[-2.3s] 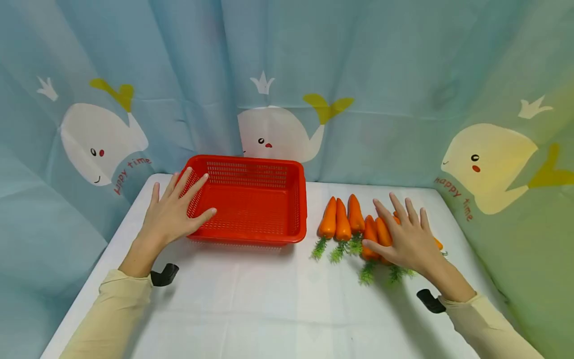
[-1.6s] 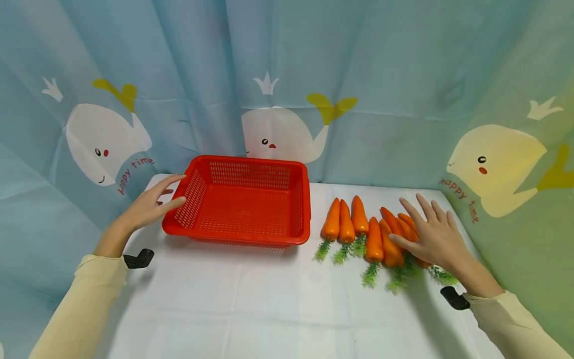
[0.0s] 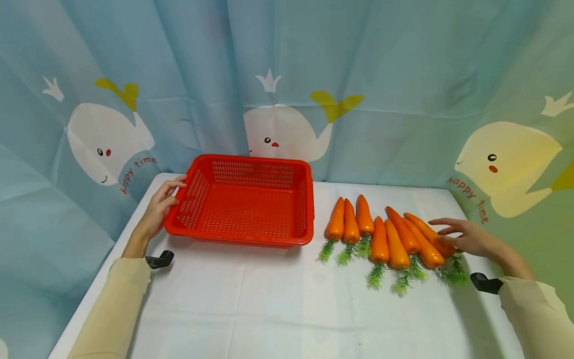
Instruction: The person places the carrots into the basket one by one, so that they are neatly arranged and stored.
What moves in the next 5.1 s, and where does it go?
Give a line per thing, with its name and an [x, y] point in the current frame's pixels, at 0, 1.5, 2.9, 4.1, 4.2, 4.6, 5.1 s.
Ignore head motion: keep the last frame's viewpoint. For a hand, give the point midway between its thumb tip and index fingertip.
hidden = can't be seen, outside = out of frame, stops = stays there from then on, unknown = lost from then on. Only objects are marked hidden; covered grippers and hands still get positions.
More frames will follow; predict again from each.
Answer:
orange toy carrot: [431, 235] [442, 233] [436, 185] [336, 167] [325, 166] [290, 168] [254, 176]
right hand: [444, 232] [444, 229] [449, 181] [348, 161] [338, 161] [303, 162] [265, 170]

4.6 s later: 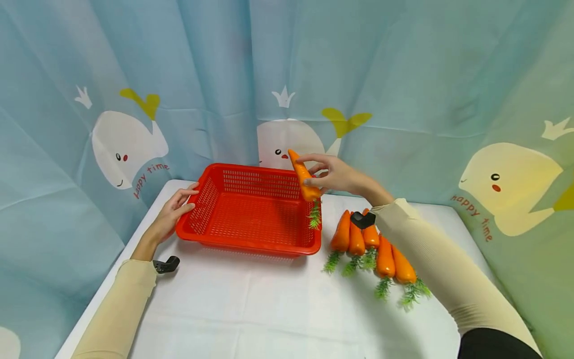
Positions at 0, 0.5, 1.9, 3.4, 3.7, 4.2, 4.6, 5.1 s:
orange toy carrot: [304, 177] [268, 184] [218, 214] stops
right hand: [313, 173] [275, 179] [226, 206] [291, 184] [316, 185] [368, 194] [406, 205] [428, 214]

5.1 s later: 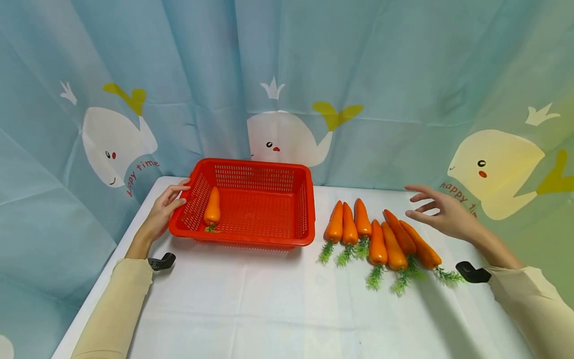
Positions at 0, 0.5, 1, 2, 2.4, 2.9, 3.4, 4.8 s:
orange toy carrot: [423, 246] [423, 246] [423, 248] [423, 248] [424, 247] [430, 242] [431, 219] [386, 180]
right hand: [417, 202] [425, 219] [424, 236] [424, 240] [424, 240] [430, 234] [439, 212] [398, 172]

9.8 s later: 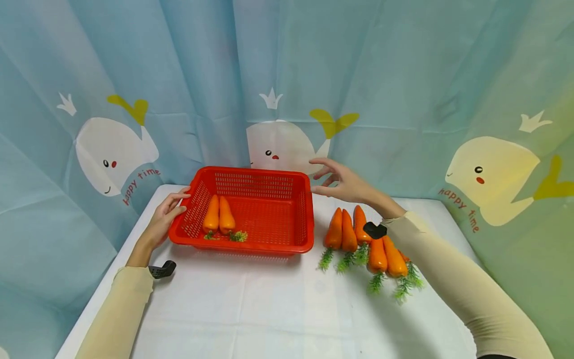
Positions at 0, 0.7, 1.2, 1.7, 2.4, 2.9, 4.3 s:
orange toy carrot: [403, 254] [403, 254] [403, 254] [403, 254] [402, 238] [402, 237] [411, 226]
right hand: [323, 176] [389, 192] [405, 205] [408, 226] [405, 234] [404, 234] [414, 214]

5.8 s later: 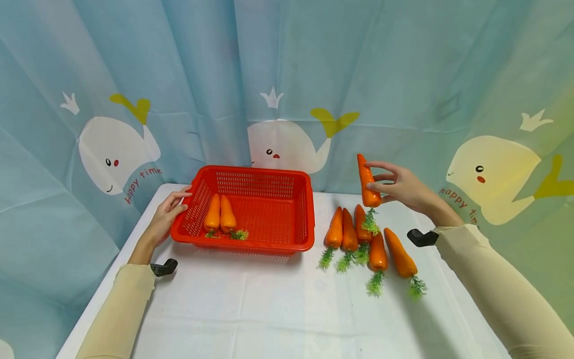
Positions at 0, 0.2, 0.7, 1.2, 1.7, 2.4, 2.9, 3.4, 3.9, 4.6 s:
orange toy carrot: [368, 182] [352, 179] [303, 177] [267, 188] [251, 197] [241, 212] stops
right hand: [378, 176] [361, 172] [312, 170] [274, 181] [256, 191] [244, 205] [243, 208] [243, 209] [244, 209] [266, 201]

